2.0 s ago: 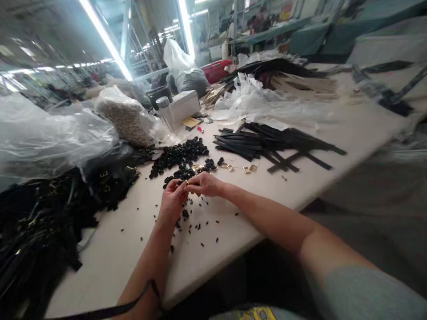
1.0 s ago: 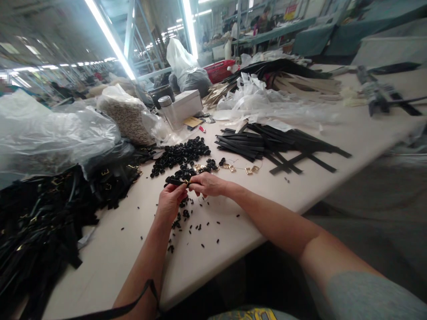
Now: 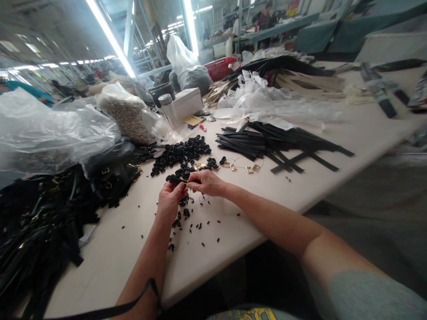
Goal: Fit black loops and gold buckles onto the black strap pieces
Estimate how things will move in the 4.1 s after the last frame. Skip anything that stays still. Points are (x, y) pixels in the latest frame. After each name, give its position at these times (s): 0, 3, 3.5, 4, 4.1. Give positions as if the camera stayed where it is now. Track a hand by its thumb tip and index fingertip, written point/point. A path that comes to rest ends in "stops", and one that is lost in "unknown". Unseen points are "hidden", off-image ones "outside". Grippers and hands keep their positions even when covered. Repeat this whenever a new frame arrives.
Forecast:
black strap piece: (189, 182) (175, 169) (185, 150) (196, 140) (197, 139)
gold buckle: (185, 184) (186, 174) (191, 174) (207, 162) (207, 162)
left hand: (185, 183)/(182, 181) (188, 183)/(191, 178) (174, 180)/(175, 177) (175, 171)/(173, 172) (176, 172)/(175, 173)
right hand: (187, 186)/(191, 188) (179, 183)/(177, 185) (190, 169)/(188, 171) (202, 154)/(201, 159) (202, 153)/(202, 159)

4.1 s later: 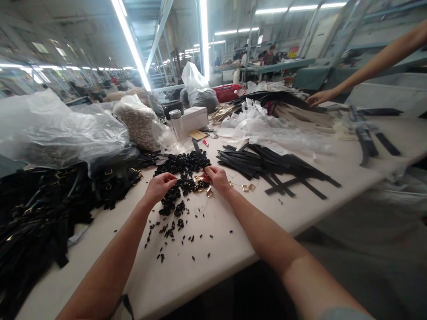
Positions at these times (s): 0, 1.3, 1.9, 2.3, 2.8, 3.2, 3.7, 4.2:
black strap piece: (199, 154) (176, 176) (177, 177) (176, 176) (177, 182) (182, 195) (177, 183) (179, 186)
gold buckle: (207, 176) (186, 194) (186, 195) (187, 195) hidden hidden hidden hidden
small black loop: (176, 180) (179, 193) (179, 190) (183, 188) (186, 190) (186, 197) (182, 190) (183, 193)
left hand: (176, 182)/(175, 182) (178, 193)/(178, 191) (180, 191)/(178, 188) (182, 192)/(180, 190) (182, 193)/(182, 190) (185, 196)/(186, 198) (181, 193)/(178, 189) (181, 194)/(178, 191)
right hand: (203, 167)/(202, 172) (185, 191)/(186, 195) (185, 192)/(186, 196) (184, 193)/(186, 197) (187, 196)/(188, 198) (189, 202)/(190, 205) (184, 195)/(187, 198) (186, 196)/(188, 201)

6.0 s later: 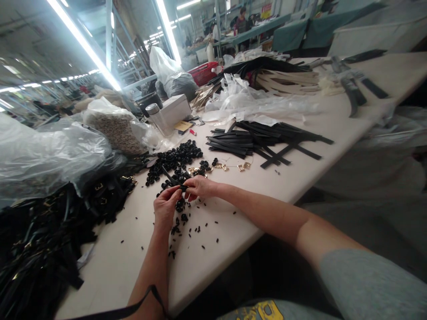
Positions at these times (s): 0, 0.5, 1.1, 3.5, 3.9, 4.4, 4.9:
black strap piece: (174, 181) (176, 184) (163, 183) (174, 182) (142, 189) hidden hidden
gold buckle: (189, 197) (186, 194) (183, 190) hidden hidden hidden hidden
left hand: (182, 190)/(180, 186) (186, 191)/(182, 189) (182, 191)/(179, 185) (180, 187)/(180, 189) (153, 184)/(159, 184) outside (161, 192)/(159, 187)
right hand: (185, 193)/(183, 195) (183, 193)/(183, 195) (182, 190)/(184, 194) (181, 190)/(187, 195) (185, 176)/(188, 175) unknown

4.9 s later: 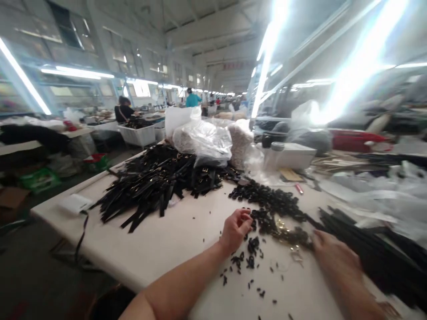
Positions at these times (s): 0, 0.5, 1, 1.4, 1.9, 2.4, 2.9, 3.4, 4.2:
black strap piece: hidden hidden hidden hidden (328, 227) (273, 245) (271, 239) (271, 238) (272, 235)
left hand: (254, 219)/(253, 212) (258, 224)/(258, 218) (258, 225)/(260, 221) (260, 226)/(261, 222) (259, 227)/(260, 224) (271, 245)/(268, 241) (260, 231)/(255, 232) (262, 232)/(257, 233) (243, 209)/(233, 196)
right hand: (318, 234)/(315, 232) (335, 238)/(334, 235) unknown

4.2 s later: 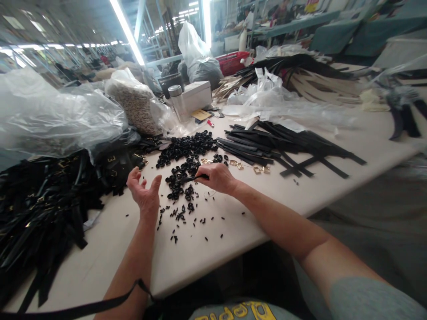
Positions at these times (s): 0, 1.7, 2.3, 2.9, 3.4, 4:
black strap piece: (195, 178) (200, 168) (203, 164) (201, 171) (196, 176) (192, 178)
small black loop: hidden hidden (178, 164) (179, 174) (186, 178) (185, 179)
right hand: (195, 179)/(198, 179) (203, 167)/(206, 170) (204, 164)/(208, 168) (198, 172)/(200, 173) (194, 176)/(194, 175) (192, 179)/(196, 179)

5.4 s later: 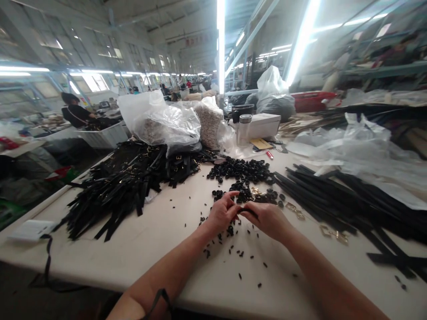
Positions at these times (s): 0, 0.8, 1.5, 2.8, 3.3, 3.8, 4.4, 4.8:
black strap piece: (246, 210) (276, 189) (280, 189) (279, 188) (279, 189) (279, 188) (277, 189) (267, 191)
bunch of small black loops: (227, 171) (234, 170) (239, 200) (234, 200) (235, 195) (234, 191) stops
gold buckle: hidden hidden hidden hidden hidden (264, 216) (263, 217) (243, 202)
left hand: (241, 206)/(240, 195) (228, 172)/(227, 165) (250, 197)/(251, 191) (224, 225)/(231, 211) (256, 216)/(262, 208) (262, 212)/(264, 211) (267, 214)/(265, 216) (246, 202)/(239, 198)
right hand: (243, 213)/(248, 215) (276, 188)/(274, 188) (279, 187)/(276, 186) (278, 188)/(275, 187) (278, 188)/(275, 187) (277, 188)/(275, 187) (276, 188)/(273, 188) (263, 193)/(262, 192)

